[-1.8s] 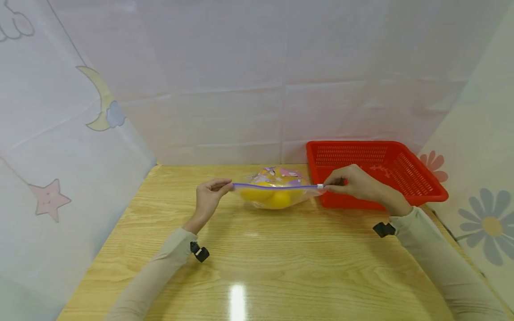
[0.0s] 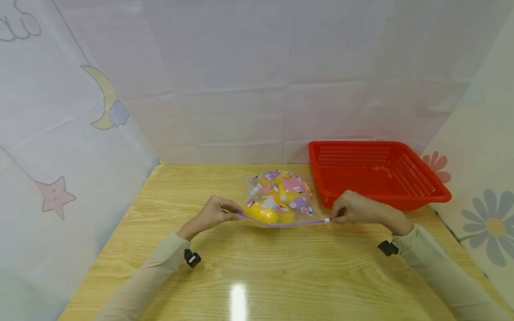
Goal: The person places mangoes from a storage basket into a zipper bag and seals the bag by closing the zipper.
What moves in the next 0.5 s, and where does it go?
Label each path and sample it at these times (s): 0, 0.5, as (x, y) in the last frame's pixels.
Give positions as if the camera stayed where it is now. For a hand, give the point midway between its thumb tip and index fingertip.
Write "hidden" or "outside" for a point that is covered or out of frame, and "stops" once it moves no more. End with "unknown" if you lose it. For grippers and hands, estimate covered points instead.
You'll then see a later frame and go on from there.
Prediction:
left hand: (246, 218) (246, 231)

